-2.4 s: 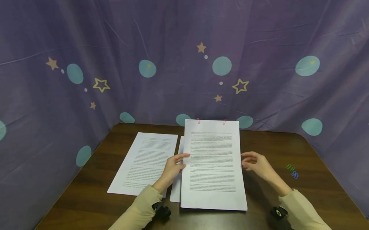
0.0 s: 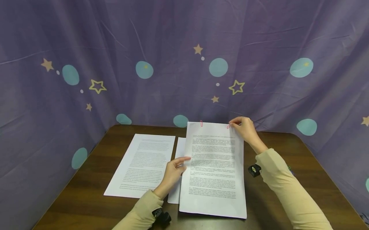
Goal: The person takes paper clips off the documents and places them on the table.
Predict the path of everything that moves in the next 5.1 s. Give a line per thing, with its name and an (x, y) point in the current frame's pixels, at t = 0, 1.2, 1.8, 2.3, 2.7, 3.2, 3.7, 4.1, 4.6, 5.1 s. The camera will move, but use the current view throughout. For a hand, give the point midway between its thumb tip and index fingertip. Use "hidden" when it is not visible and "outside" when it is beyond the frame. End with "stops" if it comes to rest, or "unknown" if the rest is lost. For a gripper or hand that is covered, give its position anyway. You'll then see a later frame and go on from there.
pink paper clip: (229, 126) (241, 129) (260, 148) (278, 166) (289, 174) (294, 178) (296, 179) (292, 178) stops
right hand: (226, 124) (239, 125) (258, 143) (275, 160) (287, 170) (294, 175) (294, 177) (283, 165) (251, 146) (226, 136)

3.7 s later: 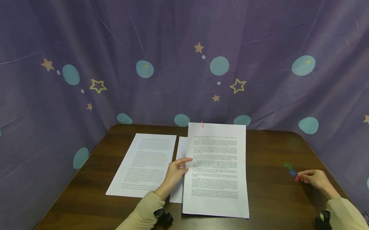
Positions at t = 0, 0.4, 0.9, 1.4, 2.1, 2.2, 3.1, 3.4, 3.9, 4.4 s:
right hand: (296, 176) (285, 164) (253, 146) (227, 136) (208, 127) (208, 126) (203, 123) stops

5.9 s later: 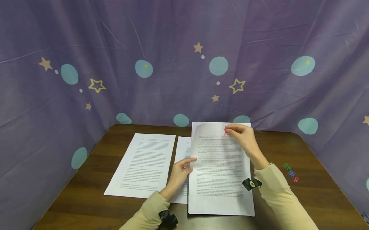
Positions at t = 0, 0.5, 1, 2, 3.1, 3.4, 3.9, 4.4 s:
pink paper clip: (225, 132) (240, 140) (260, 154) (293, 176) (302, 186) (302, 187) (298, 187) (298, 187)
right hand: (221, 128) (236, 136) (258, 149) (289, 172) (299, 184) (300, 185) (299, 183) (280, 173)

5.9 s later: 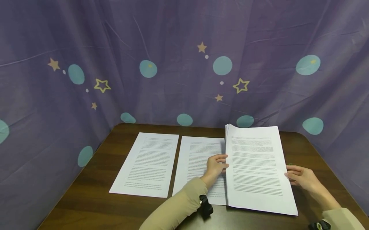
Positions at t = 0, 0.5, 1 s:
stack of printed documents: (257, 168) (263, 171) (264, 174)
left hand: (224, 161) (229, 166) (231, 168)

